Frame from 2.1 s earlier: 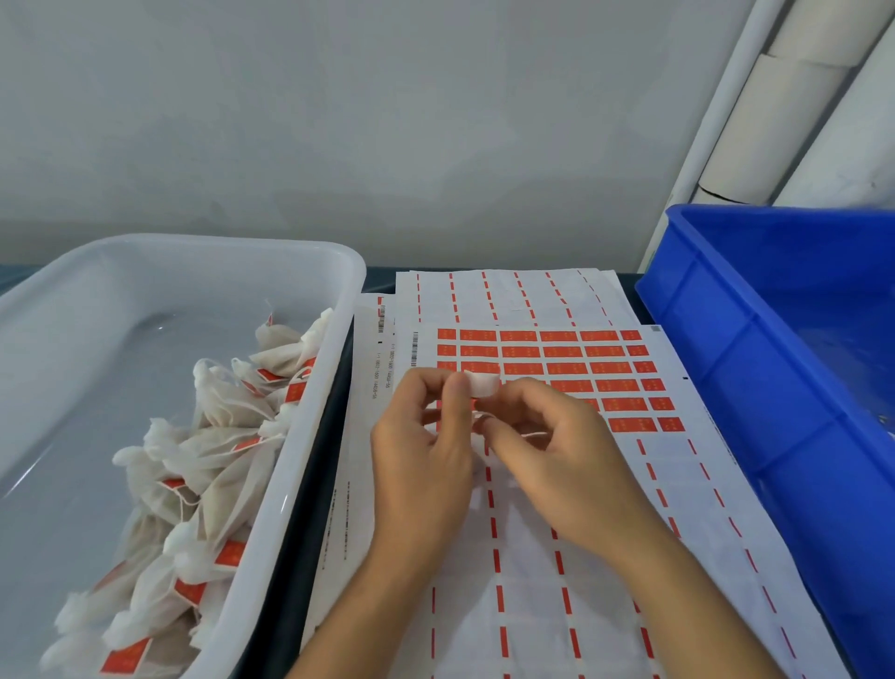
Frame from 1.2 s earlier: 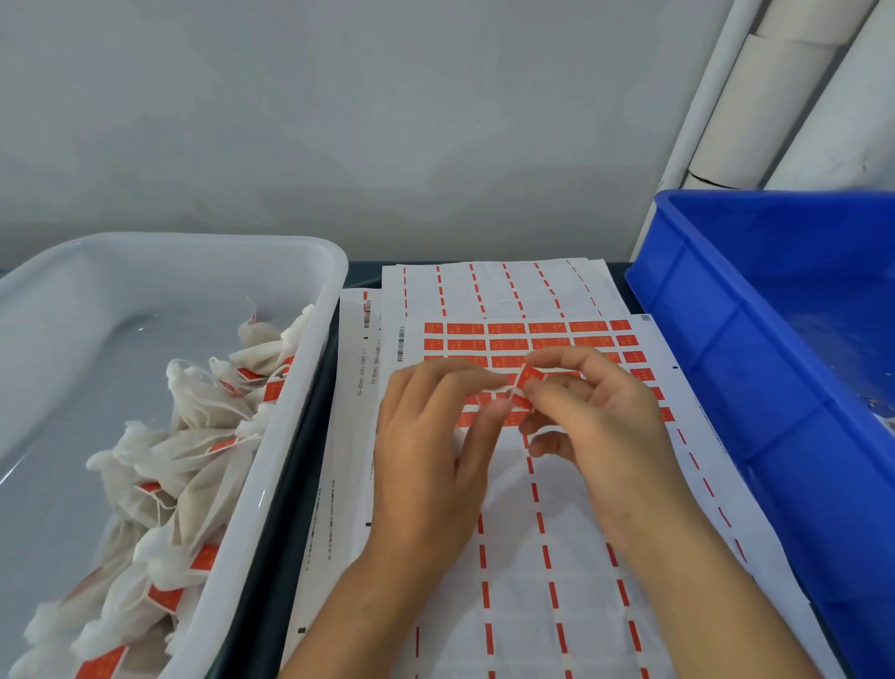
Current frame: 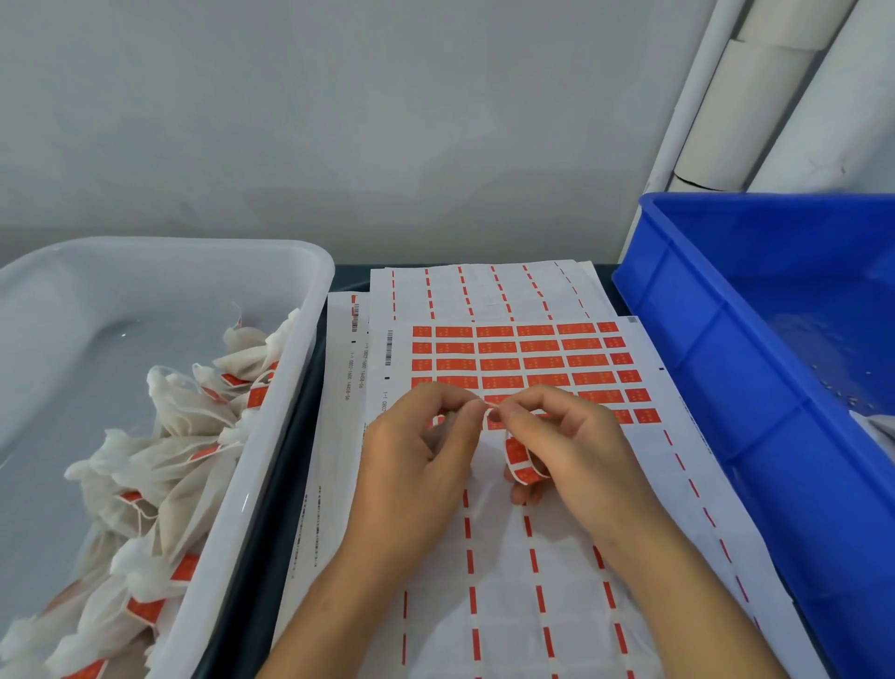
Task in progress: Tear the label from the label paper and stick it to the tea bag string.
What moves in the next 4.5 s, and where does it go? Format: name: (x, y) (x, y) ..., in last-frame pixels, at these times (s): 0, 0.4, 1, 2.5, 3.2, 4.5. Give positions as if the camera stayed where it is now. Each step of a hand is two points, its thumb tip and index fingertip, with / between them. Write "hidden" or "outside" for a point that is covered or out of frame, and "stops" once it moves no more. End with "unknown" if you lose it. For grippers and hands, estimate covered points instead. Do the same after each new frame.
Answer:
red sticker label: (522, 461) (558, 450) (586, 369) (511, 436) (510, 448) (487, 415)
left hand: (476, 403)/(487, 404) (477, 403)/(487, 415) (484, 400)/(494, 413) (490, 412)/(509, 435) (498, 425)/(515, 448) (481, 408)/(489, 433)
right hand: (502, 401)/(494, 408) (542, 388)/(525, 401) (579, 376)/(572, 346) (511, 422)/(507, 411) (508, 427)/(503, 415) (521, 431)/(503, 426)

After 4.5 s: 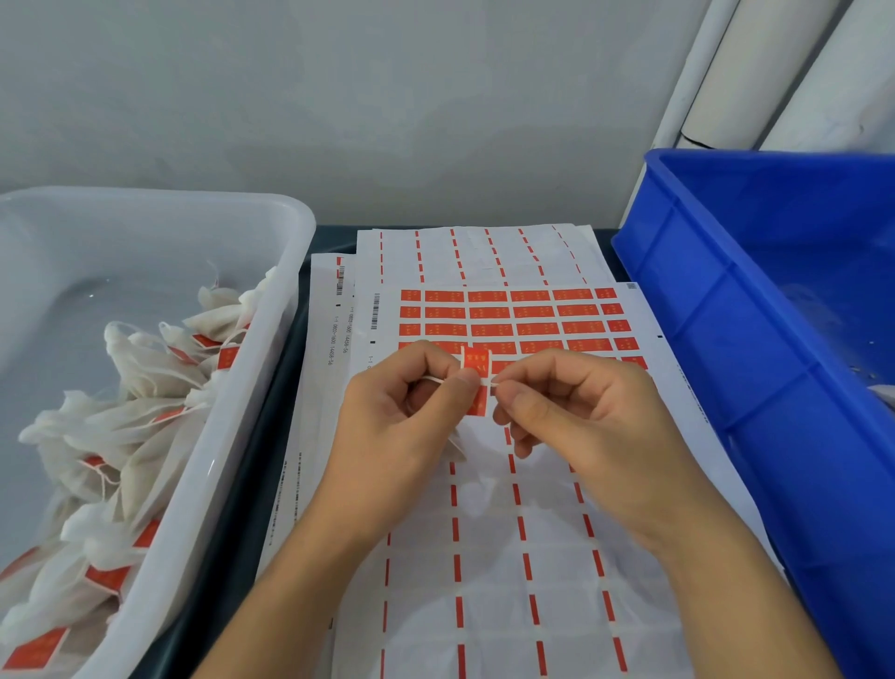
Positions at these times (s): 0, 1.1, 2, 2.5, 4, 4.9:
red sticker label: (475, 378) (498, 382) (494, 390) (496, 391) (488, 396) (487, 395)
left hand: (469, 371)/(477, 397) (496, 397)/(478, 386) (489, 379)/(486, 378) (487, 384)/(494, 384) (479, 379)/(483, 391) (469, 378)/(477, 399)
right hand: (510, 394)/(492, 389) (503, 384)/(497, 393) (513, 374)/(511, 374) (510, 367)/(510, 370) (499, 378)/(500, 364) (477, 407)/(469, 411)

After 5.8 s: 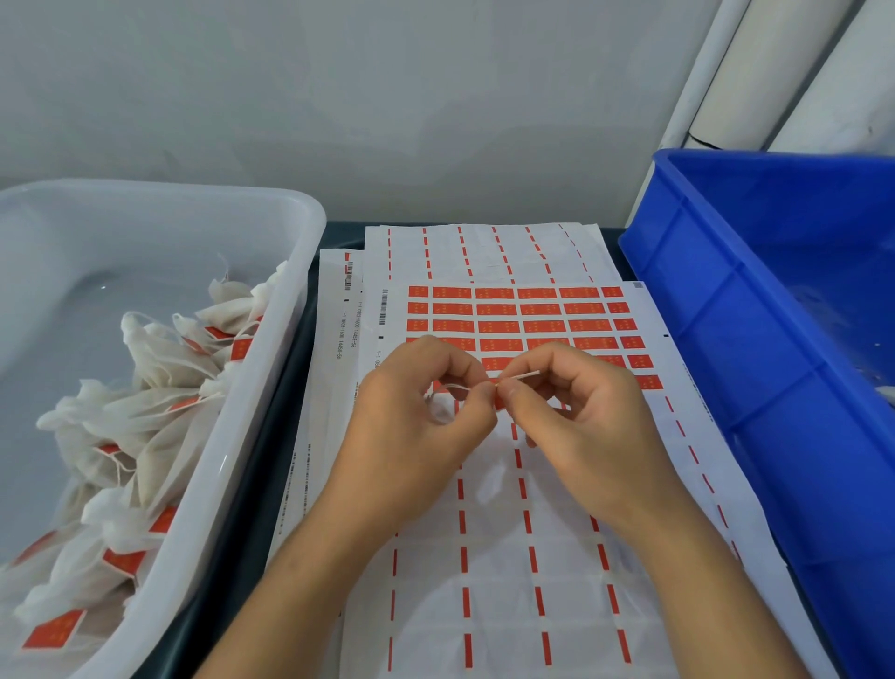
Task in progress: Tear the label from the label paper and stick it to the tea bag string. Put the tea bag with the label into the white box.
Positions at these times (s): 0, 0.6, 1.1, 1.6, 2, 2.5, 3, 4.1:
white tea bag with string: (441, 407) (446, 416) (435, 411) (369, 332) (219, 308) (221, 313) stops
left hand: (488, 387)/(491, 391) (487, 397)/(489, 399) (474, 397)/(455, 374) (349, 320)/(348, 299) (193, 276)/(202, 258) (262, 324)/(299, 284) (528, 430)/(536, 407) (772, 425)/outside
right hand: (499, 388)/(499, 388) (499, 400)/(497, 402) (499, 379)/(503, 372) (367, 335)/(371, 306) (217, 340)/(207, 290) (295, 361)/(277, 300) (528, 489)/(490, 433) (809, 349)/(775, 347)

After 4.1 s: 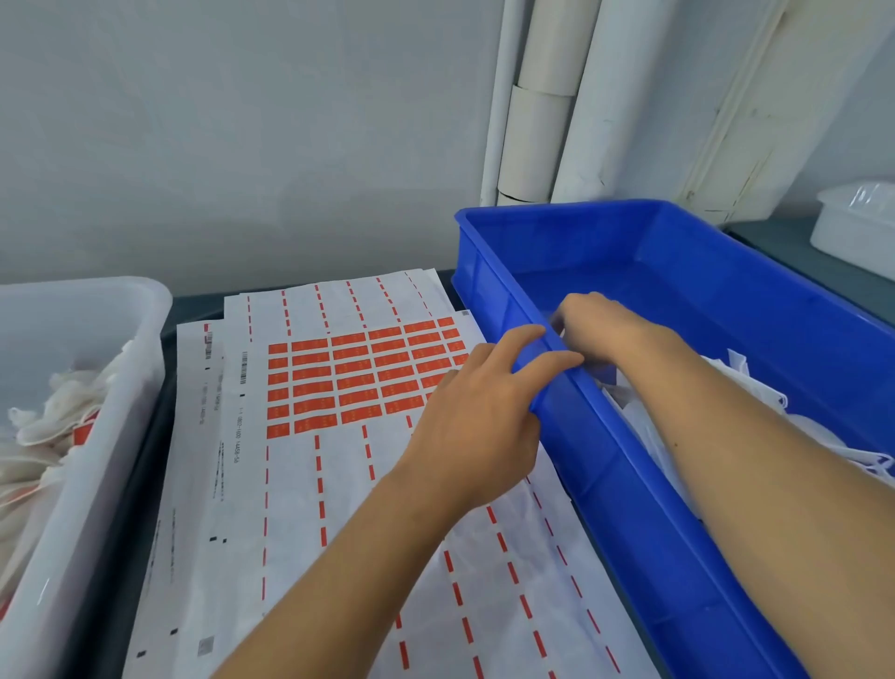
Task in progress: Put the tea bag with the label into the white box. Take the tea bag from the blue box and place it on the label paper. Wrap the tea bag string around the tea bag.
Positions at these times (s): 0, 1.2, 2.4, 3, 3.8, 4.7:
white tea bag with string: hidden hidden (573, 308) (450, 276) (340, 423) (337, 426)
left hand: (529, 403)/(578, 342) (527, 407)/(582, 344) (527, 399)/(576, 341) (410, 275)/(431, 274) (306, 409)/(318, 411) (307, 402)/(320, 410)
right hand: (569, 344)/(554, 346) (545, 351)/(528, 350) (594, 288)/(571, 281) (470, 264)/(450, 252) (300, 370)/(294, 366) (299, 367)/(301, 372)

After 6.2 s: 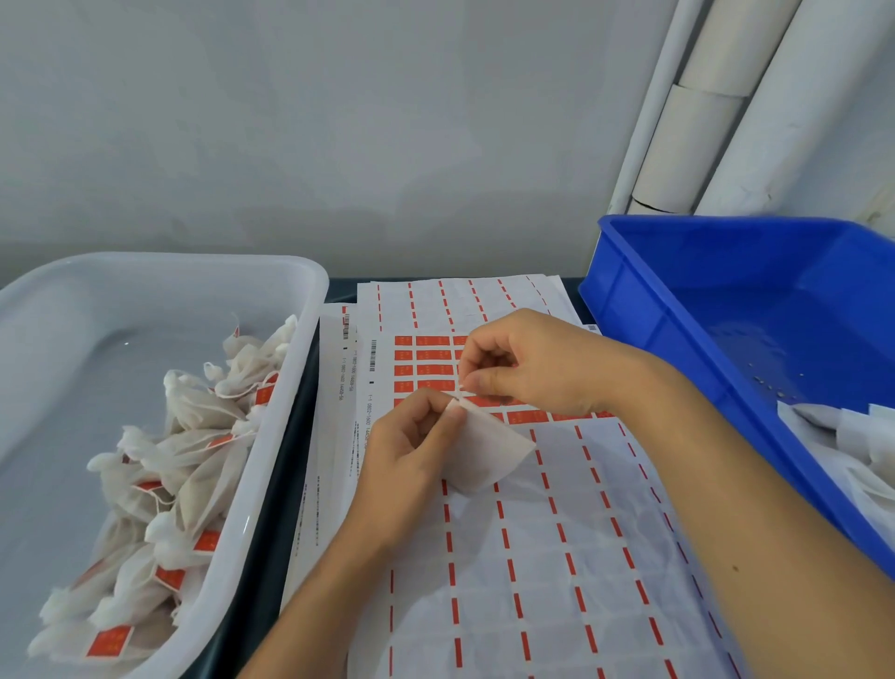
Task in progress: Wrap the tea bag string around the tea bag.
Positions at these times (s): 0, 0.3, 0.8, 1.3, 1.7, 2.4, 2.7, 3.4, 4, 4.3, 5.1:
white tea bag with string: (485, 445) (484, 440) (454, 426) (462, 423) (461, 422) (466, 444) (468, 439) (477, 455) (476, 449) (442, 428) (457, 437)
left hand: (463, 407)/(474, 424) (482, 414)/(478, 425) (457, 408)/(482, 408) (486, 417)/(492, 425) (487, 421)/(478, 455) (494, 422)/(487, 458) (493, 427)/(477, 471) (472, 425)/(494, 426) (478, 421)/(499, 463) (437, 389)/(476, 413) (486, 422)/(502, 432)
right hand: (460, 379)/(456, 382) (467, 343)/(461, 356) (507, 300)/(491, 306) (537, 295)/(527, 300) (518, 342)/(499, 328) (472, 366)/(462, 377) (486, 354)/(472, 368) (490, 356)/(468, 374) (513, 365)/(492, 379) (494, 379)/(479, 398) (470, 412)/(466, 406)

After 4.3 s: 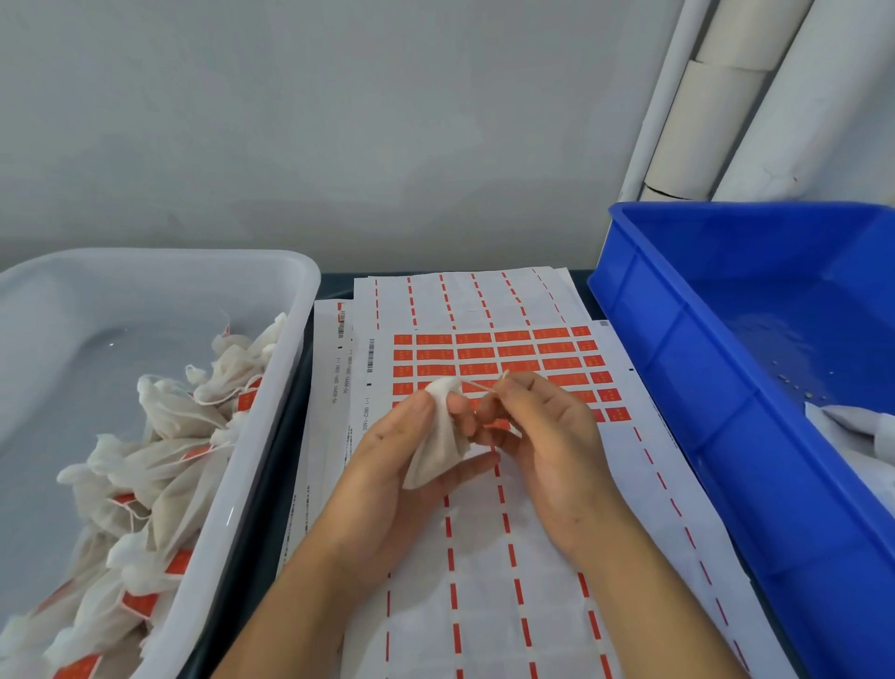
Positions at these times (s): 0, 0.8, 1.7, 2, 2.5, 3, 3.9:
white tea bag with string: (438, 435) (455, 444) (471, 451) (459, 434) (444, 426) stops
left hand: (432, 393)/(475, 419) (487, 428)/(504, 438) (494, 436)/(490, 436) (479, 422)/(484, 418) (463, 406)/(474, 423) (471, 412)/(487, 432) (458, 411)/(484, 428)
right hand: (495, 381)/(478, 402) (468, 417)/(464, 411) (494, 402)/(486, 410) (484, 411)/(471, 419) (484, 405)/(490, 389) (478, 405)/(482, 398) (469, 428)/(467, 402)

